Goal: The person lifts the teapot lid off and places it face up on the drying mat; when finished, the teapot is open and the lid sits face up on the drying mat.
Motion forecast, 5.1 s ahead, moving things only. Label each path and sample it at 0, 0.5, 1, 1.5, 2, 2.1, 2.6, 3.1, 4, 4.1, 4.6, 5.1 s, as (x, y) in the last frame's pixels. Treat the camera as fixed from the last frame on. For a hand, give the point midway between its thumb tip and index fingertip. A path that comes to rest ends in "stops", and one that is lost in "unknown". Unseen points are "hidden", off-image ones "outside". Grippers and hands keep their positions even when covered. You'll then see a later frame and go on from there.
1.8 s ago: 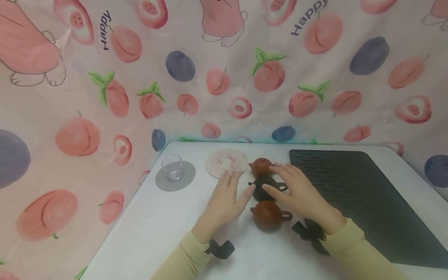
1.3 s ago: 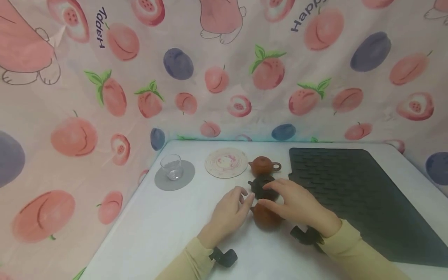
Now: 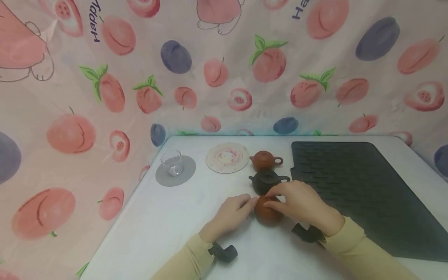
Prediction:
brown clay teapot lid: (267, 204) (267, 204) (268, 204) (268, 202) (269, 196) (269, 195) (269, 191) (270, 187) (274, 182) (274, 182) (274, 181) (276, 178)
right hand: (267, 203) (267, 202) (268, 202) (268, 200) (270, 194) (271, 192) (271, 187) (272, 183) (277, 176) (277, 176) (278, 175) (280, 171)

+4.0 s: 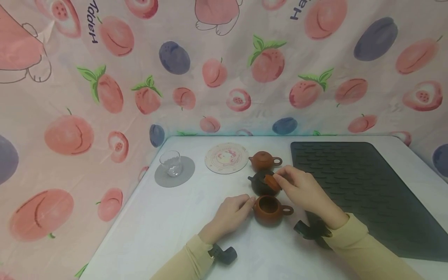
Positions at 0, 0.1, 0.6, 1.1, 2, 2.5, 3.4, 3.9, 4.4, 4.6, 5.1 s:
brown clay teapot lid: (272, 183) (272, 183) (273, 181) (275, 178) (278, 174) (279, 172) (282, 168) (282, 167) stops
right hand: (276, 176) (276, 177) (276, 176) (279, 171) (282, 167) (281, 167) (280, 165) (282, 163) (284, 161) stops

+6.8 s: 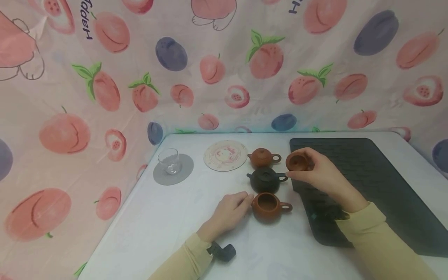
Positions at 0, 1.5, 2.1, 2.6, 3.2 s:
brown clay teapot lid: (299, 163) (316, 159) (317, 158) (324, 158) (334, 160)
right hand: (289, 165) (306, 160) (309, 158) (316, 157) (327, 159)

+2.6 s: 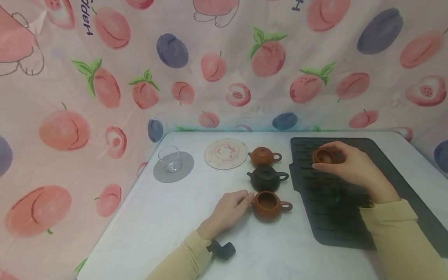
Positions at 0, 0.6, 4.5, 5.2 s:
brown clay teapot lid: (326, 158) (335, 159) hidden hidden
right hand: (317, 157) (329, 159) unknown

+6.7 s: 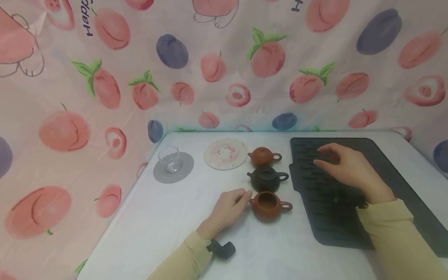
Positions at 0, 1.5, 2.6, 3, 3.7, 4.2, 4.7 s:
left hand: (251, 198) (250, 190) (250, 176) stops
right hand: (316, 156) (270, 165) (268, 172) stops

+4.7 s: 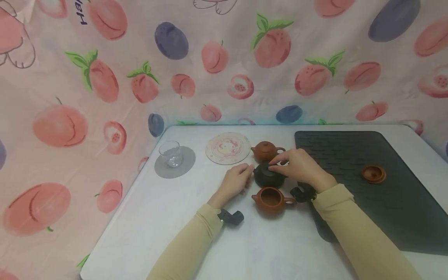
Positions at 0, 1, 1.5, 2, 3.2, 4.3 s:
black teapot lid: (270, 170) (270, 169) (271, 168) (275, 164) (279, 164) (283, 157)
right hand: (271, 168) (271, 168) (272, 166) (278, 161) (281, 162) (286, 154)

